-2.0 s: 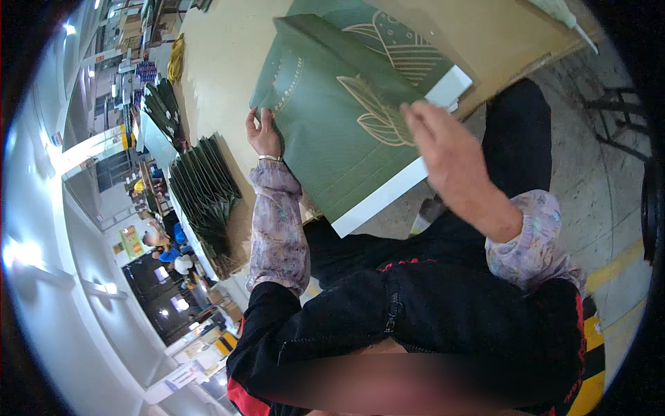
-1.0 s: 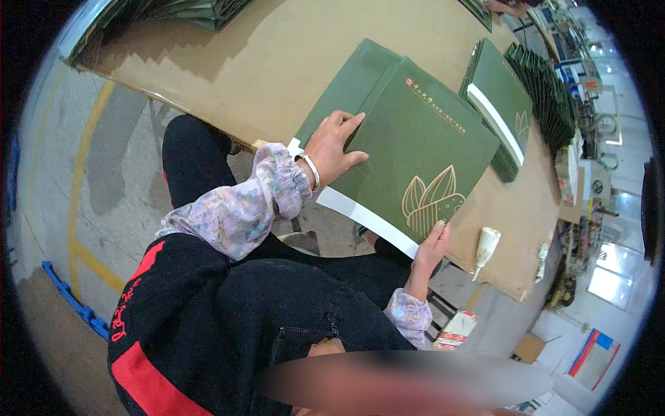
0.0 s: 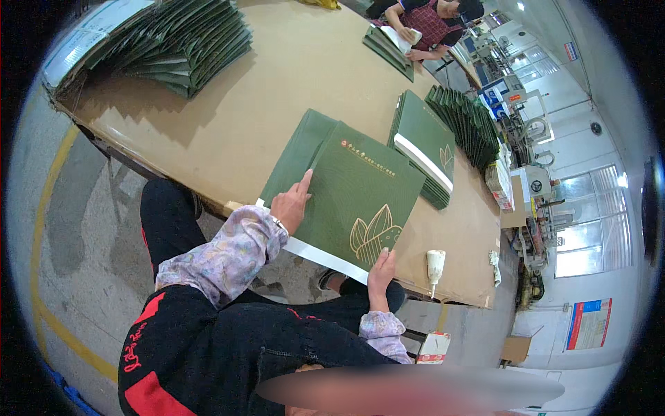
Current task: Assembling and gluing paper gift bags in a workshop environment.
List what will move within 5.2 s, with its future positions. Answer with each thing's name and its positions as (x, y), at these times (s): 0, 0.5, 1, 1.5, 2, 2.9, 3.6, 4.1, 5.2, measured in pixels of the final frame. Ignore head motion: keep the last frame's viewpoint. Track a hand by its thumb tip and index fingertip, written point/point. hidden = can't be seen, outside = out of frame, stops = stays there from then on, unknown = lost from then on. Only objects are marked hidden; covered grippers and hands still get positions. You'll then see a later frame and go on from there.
green paper gift bag with gold leaf print: (356, 201) (355, 204) (351, 197) (347, 205) (344, 204) (337, 211) (339, 210) (341, 211) (308, 203)
left hand: (307, 196)/(310, 173) (310, 202)/(313, 176) (312, 209)/(311, 175) (320, 149)/(316, 145) (312, 153)/(315, 135) (324, 165)/(316, 136) (327, 168)/(325, 142) (321, 163)/(320, 138) (309, 155)/(314, 129)
right hand: (385, 249)/(383, 255) (383, 249)/(381, 251) (396, 199)/(398, 204) (386, 206)/(387, 212) (387, 209)/(388, 211) (411, 164)/(389, 170) (406, 166)/(390, 175) (381, 235)/(390, 217) (393, 164)/(384, 160)

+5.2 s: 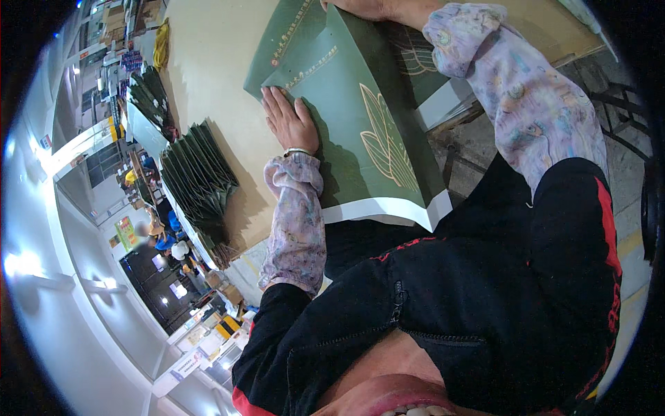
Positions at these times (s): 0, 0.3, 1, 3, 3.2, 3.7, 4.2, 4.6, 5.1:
green paper gift bag with gold leaf print: (348, 130) (358, 116) (354, 116) (350, 99) (351, 98) (359, 98) (366, 93) (359, 97) (371, 93)
left hand: (300, 101)/(272, 89) (298, 90)/(270, 82) (290, 89)/(263, 80) (294, 87)/(268, 84) (296, 86)/(268, 83) (304, 87)/(273, 83) unknown
right hand: (311, 2)/(317, 2) outside (446, 206)/(440, 179) (429, 150)/(432, 115) (423, 99)/(429, 75) (357, 23)/(361, 4) (344, 4)/outside (341, 13)/outside (365, 31)/(339, 3)

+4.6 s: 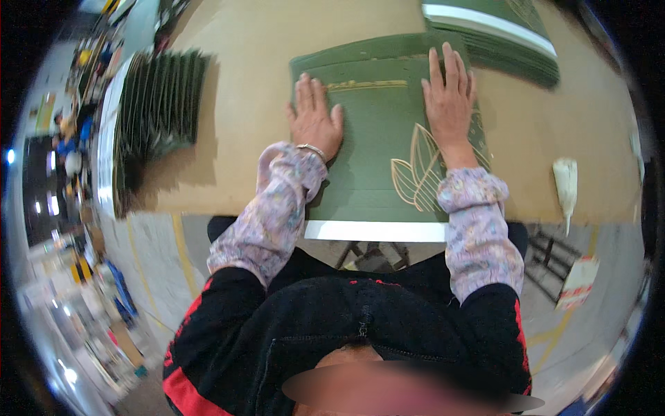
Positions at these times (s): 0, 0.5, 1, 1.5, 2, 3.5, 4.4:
green paper gift bag with gold leaf print: (376, 148) (385, 151) (381, 156) (375, 157) (373, 155) (380, 138) (379, 161)
left hand: (334, 106)/(310, 81) (350, 102)/(320, 75) (349, 212)/(350, 169) (325, 217)/(333, 188) (321, 214)/(325, 184) (318, 201)/(316, 188) (317, 203)/(308, 180)
right hand: (423, 82)/(436, 56) (422, 107)/(428, 74) (440, 189)/(437, 160) (447, 232)/(447, 189) (454, 220)/(445, 194) (459, 186)/(466, 156) (451, 205)/(458, 179)

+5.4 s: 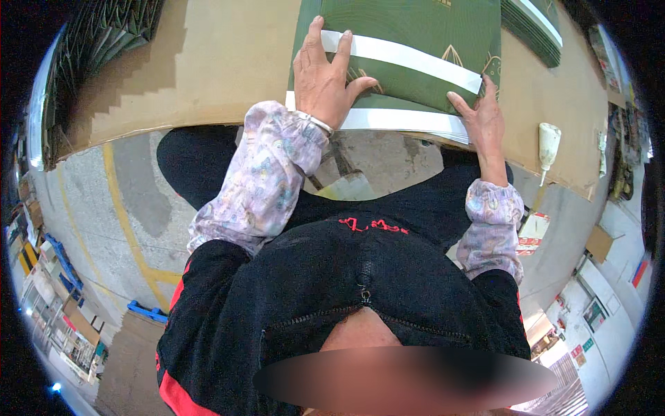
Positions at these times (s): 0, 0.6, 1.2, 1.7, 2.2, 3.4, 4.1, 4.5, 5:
green paper gift bag with gold leaf print: (400, 47) (408, 37) (406, 35) (412, 27) (405, 32) (415, 49) (416, 58) (418, 65) (420, 63)
left hand: (369, 83)/(350, 34) (359, 77)/(330, 29) (337, 33)/(320, 15) (335, 28)/(324, 30) (330, 25)/(316, 37) (347, 94)/(309, 96) (347, 118)/(322, 96) (358, 123)/(335, 98) (367, 127)/(344, 102)
right hand: (449, 93)/(483, 75) (368, 62)/(359, 28) (441, 57)/(446, 27) (342, 51)/(330, 19) (448, 68)/(443, 39) (468, 123)/(495, 106) (471, 122)/(477, 120) (483, 118)/(489, 118) (482, 113)/(495, 115)

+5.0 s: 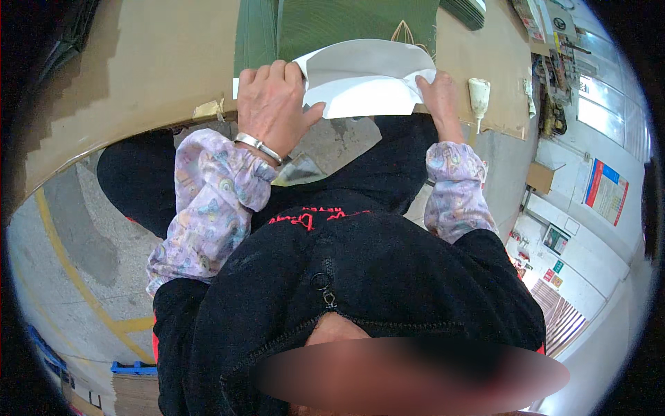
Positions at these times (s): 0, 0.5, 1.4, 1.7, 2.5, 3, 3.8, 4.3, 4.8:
green paper gift bag with gold leaf print: (359, 40) (359, 41) (359, 36) (359, 36) (357, 41) (335, 37) (337, 43) (349, 48) (333, 44)
left hand: (318, 104)/(294, 82) (322, 102)/(292, 79) (323, 106)/(301, 81) (326, 90)/(296, 75) (281, 99)/(260, 88) (244, 69)/(226, 73) (255, 66)/(231, 73) (241, 69)/(224, 60) (247, 85)/(230, 71)
right hand: (416, 79)/(427, 80) (418, 95)/(420, 82) (419, 73)/(422, 72) (414, 71)/(425, 52) (366, 69)/(405, 35) (369, 73)/(402, 38) (376, 75)/(413, 42) (398, 83)/(427, 55) (373, 78)/(398, 46)

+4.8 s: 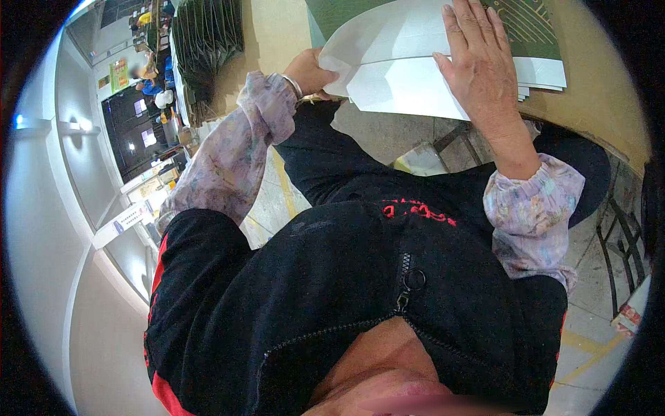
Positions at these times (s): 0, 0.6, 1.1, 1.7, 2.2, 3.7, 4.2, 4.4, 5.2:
green paper gift bag with gold leaf print: (400, 26) (403, 26) (401, 21) (405, 10) (410, 5) (418, 20) (417, 29) stops
left hand: (339, 75)/(338, 63) (336, 71)/(332, 68) (377, 71)/(331, 30) (402, 123)/(377, 63) (389, 93)/(361, 45) (413, 101)/(416, 48) (382, 98)/(386, 70) (378, 97)/(381, 79) (374, 89)/(366, 80)
right hand: (441, 58)/(456, 8) (446, 59)/(457, 9) (433, 61)/(456, 9) (443, 52)/(450, 2) (490, 87)/(495, 46) (448, 104)/(441, 48) (520, 114)/(486, 71) (516, 117)/(495, 92) (505, 84)/(503, 65)

